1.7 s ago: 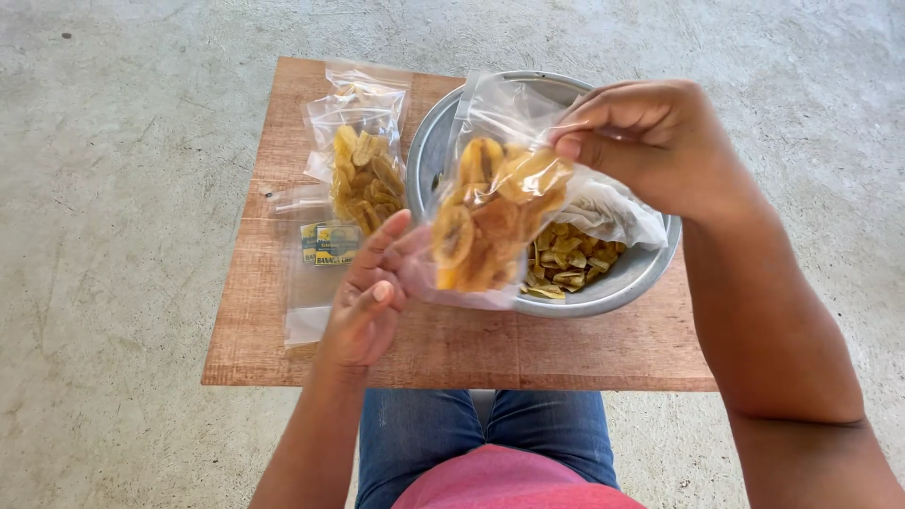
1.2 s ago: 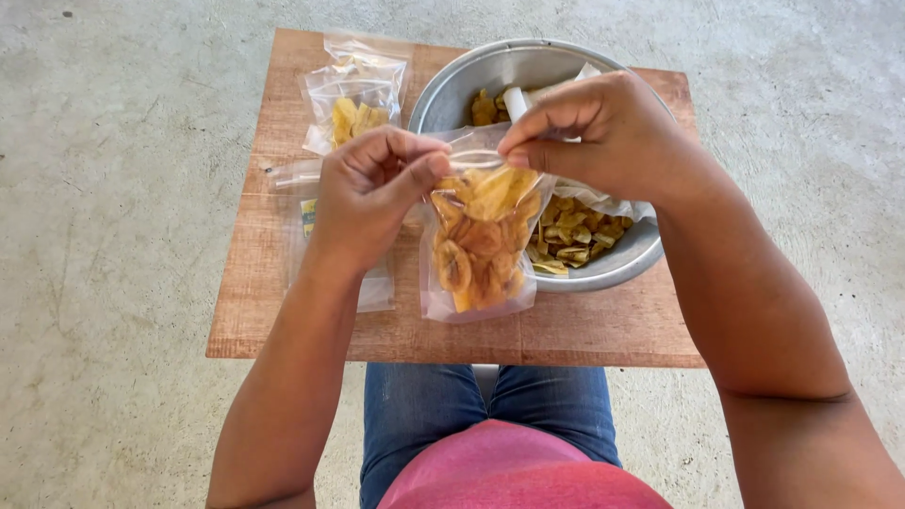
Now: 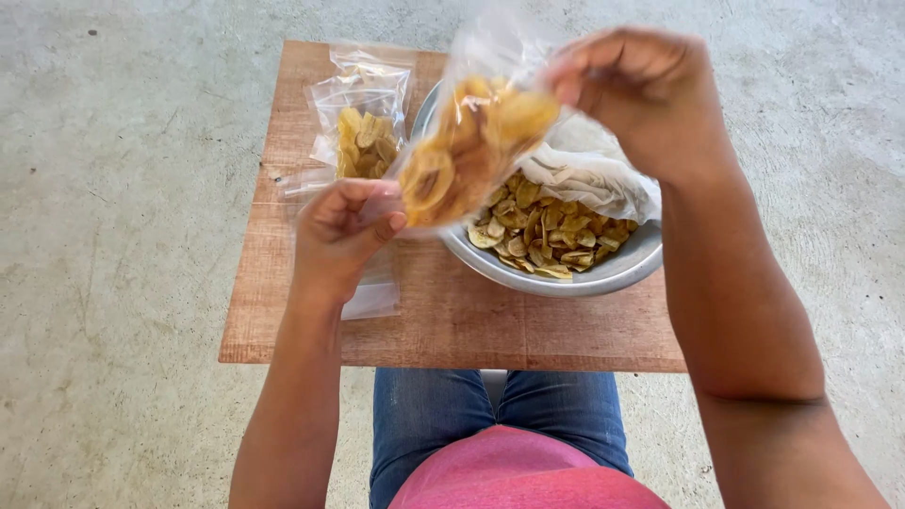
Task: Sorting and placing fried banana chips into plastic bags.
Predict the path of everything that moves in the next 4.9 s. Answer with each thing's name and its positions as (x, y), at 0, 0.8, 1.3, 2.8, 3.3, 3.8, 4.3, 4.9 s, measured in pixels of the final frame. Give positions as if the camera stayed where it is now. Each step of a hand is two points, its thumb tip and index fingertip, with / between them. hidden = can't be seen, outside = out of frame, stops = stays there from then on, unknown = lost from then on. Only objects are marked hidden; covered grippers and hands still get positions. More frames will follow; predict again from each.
clear zip bag of banana chips: (474, 134) (482, 230) (479, 201) (476, 208) (480, 189) (474, 181) (436, 199) (430, 218)
left hand: (400, 218)/(388, 195) (477, 304)/(433, 154) (476, 283)/(428, 143) (380, 283)/(396, 159) (454, 245)/(380, 136) (490, 226)/(412, 135) (434, 254)/(368, 150) (430, 267)/(377, 166)
right hand: (564, 84)/(564, 82) (518, 207)/(538, 198) (508, 175)/(517, 174) (526, 163)/(534, 155) (531, 127)/(538, 132) (501, 159)/(510, 113) (531, 221)/(547, 217) (552, 223)/(560, 220)

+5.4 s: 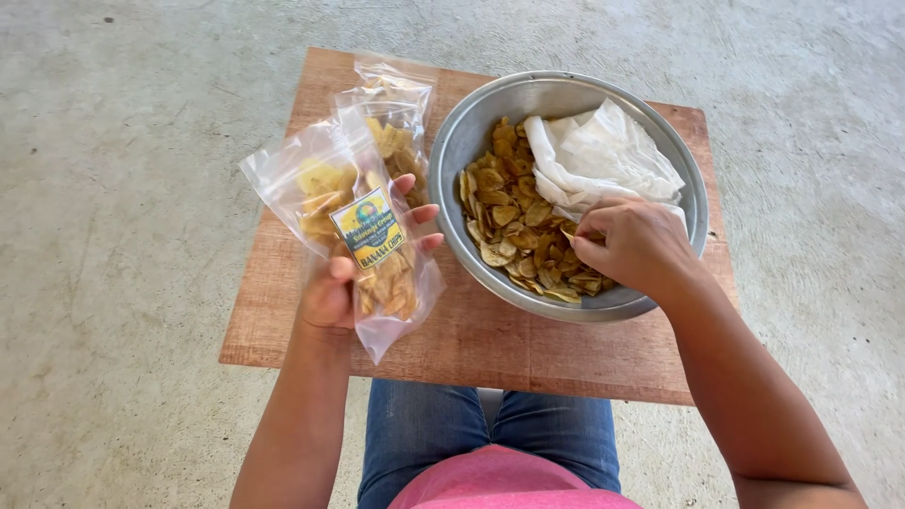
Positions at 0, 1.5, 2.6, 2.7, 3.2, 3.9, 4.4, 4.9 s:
clear zip bag of banana chips: (353, 229) (445, 223) (475, 221) (476, 219) (474, 235) (434, 240) (308, 190) (313, 122)
single banana chip: hidden hidden (525, 197) (501, 221) hidden hidden hidden hidden
left hand: (349, 265)/(385, 167) (466, 290)/(422, 163) (483, 276)/(452, 167) (485, 271)/(454, 166) (487, 272)/(462, 171) (421, 226)/(417, 204) (245, 132)/(241, 146) (254, 49)/(251, 61)
right hand: (580, 243)/(583, 240) (536, 228)/(549, 214) (553, 186)/(549, 193) (529, 204)/(525, 207) (511, 242)/(503, 212) (487, 211)/(472, 195) (495, 249)/(487, 197) (398, 375)/(379, 331)

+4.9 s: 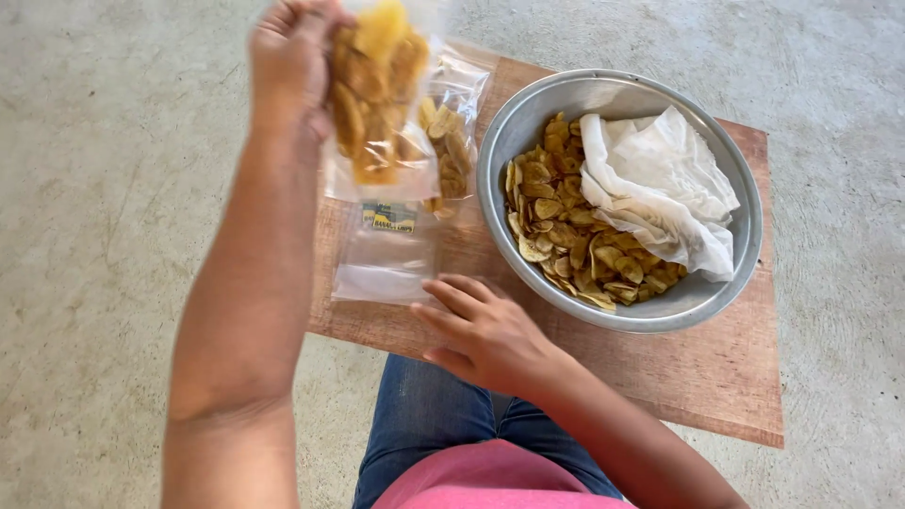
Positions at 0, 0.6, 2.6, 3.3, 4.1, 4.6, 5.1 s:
clear zip bag of banana chips: (379, 88) (419, 171) (411, 214) (363, 243) (410, 176) (416, 203) (430, 218)
empty clear zip bag with label: (386, 247) (392, 263) hidden (902, 196) (802, 184) (790, 190) (739, 197)
left hand: (334, 4)/(329, 16) (397, 108)/(396, 114) (405, 150)/(410, 164) (388, 180)/(393, 192) (399, 110)/(406, 129) (419, 138)/(413, 145) (441, 155)/(432, 162)
right hand: (428, 353)/(416, 306) (403, 311)/(400, 290) unknown

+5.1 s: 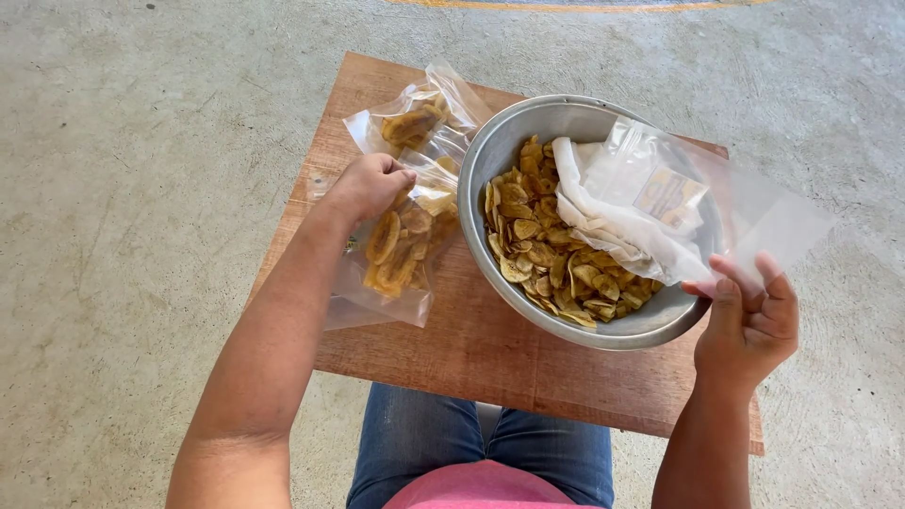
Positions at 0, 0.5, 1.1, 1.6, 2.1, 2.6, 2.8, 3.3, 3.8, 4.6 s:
clear zip bag of banana chips: (406, 236) (378, 231) (390, 207) (400, 189) (406, 179) (381, 179) (375, 181) (398, 185) (426, 205) (449, 185)
empty clear zip bag with label: (700, 205) (705, 202) (698, 203) (700, 207) (710, 219) (695, 231) stops
clear zip bag of banana chips: (444, 184) (444, 184) (444, 184) (444, 184) (444, 184) (444, 184) (444, 184) (444, 184) (444, 184) (367, 191)
left hand: (413, 174)/(406, 182) (349, 170)/(350, 178) (372, 143)/(369, 154) (366, 142)/(364, 149) (367, 139)/(365, 147) (359, 134)/(362, 147) (354, 131)/(356, 145) (367, 117)/(370, 121) (390, 147)/(386, 150) (349, 137)/(352, 122)
right hand: (730, 281)/(754, 263) (736, 279)/(765, 257) (734, 276)/(760, 256) (735, 274)/(757, 255) (734, 277)/(784, 250) (727, 273)/(769, 252) (726, 270)/(773, 246) (709, 274)/(764, 243) (714, 276)/(765, 250) (714, 276)/(761, 251)

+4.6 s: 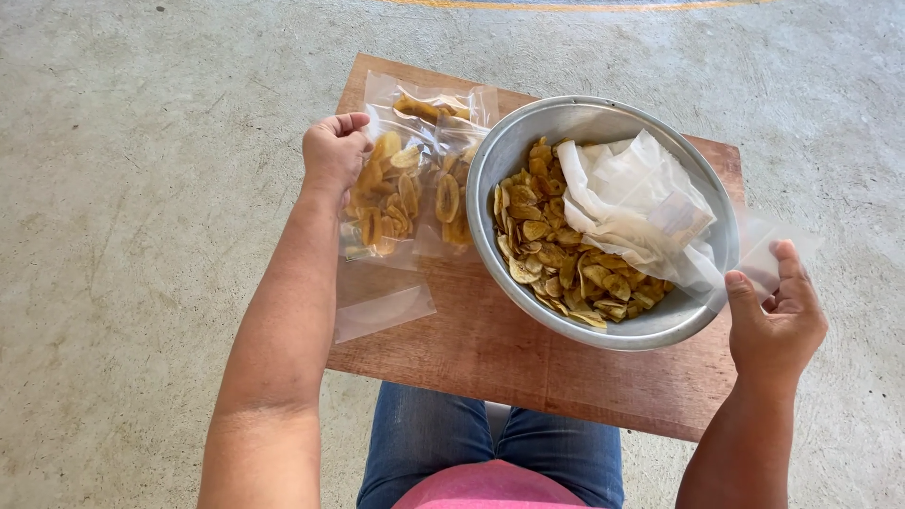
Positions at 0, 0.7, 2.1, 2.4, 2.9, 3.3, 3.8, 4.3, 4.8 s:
empty clear zip bag with label: (710, 229) (782, 227) (570, 250) (612, 217) (560, 239) (557, 233) (560, 235) (584, 231) (618, 226)
left hand: (367, 138)/(369, 123) (357, 136)/(354, 116) (579, 296)/(583, 181) (491, 233)/(489, 203) (532, 284)/(567, 232) (518, 268)/(564, 228) (556, 302)/(563, 220) (603, 321)/(589, 230) (581, 289)/(608, 246)
right hand: (733, 275)/(781, 251) (827, 281)/(867, 248) (642, 252)/(636, 241) (724, 233)/(728, 228) (582, 308)/(589, 292) (563, 302)/(575, 280) (576, 298)/(580, 280) (579, 299)/(598, 293) (598, 290)/(616, 299)

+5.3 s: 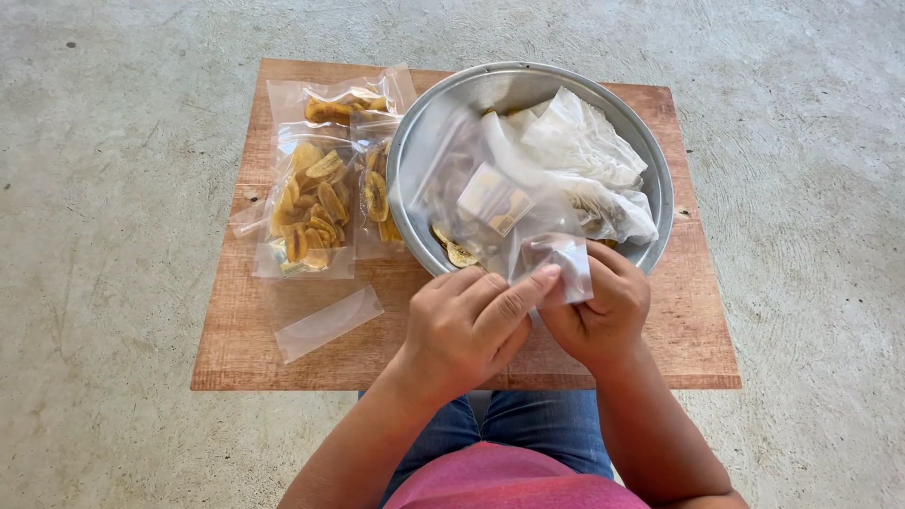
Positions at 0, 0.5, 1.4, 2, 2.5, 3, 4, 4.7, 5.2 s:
empty clear zip bag with label: (498, 205) (488, 204) (398, 245) (382, 233) (397, 253) (433, 327) (412, 176) (388, 200) (403, 200)
left hand: (524, 302)/(549, 264) (501, 340)/(501, 266) (349, 312)/(442, 189) (414, 251)/(426, 189) (394, 233)/(416, 179) (468, 361)/(510, 260) (492, 235)/(474, 198) (473, 237)/(454, 228) (475, 237)/(457, 235)
right hand: (534, 270)/(541, 261) (573, 258)/(593, 218) (484, 288)/(484, 276) (479, 286)/(479, 270) (476, 328)/(470, 303) (516, 264)/(494, 248) (491, 240)/(499, 232) (483, 259)/(490, 255) (474, 271)/(481, 263)

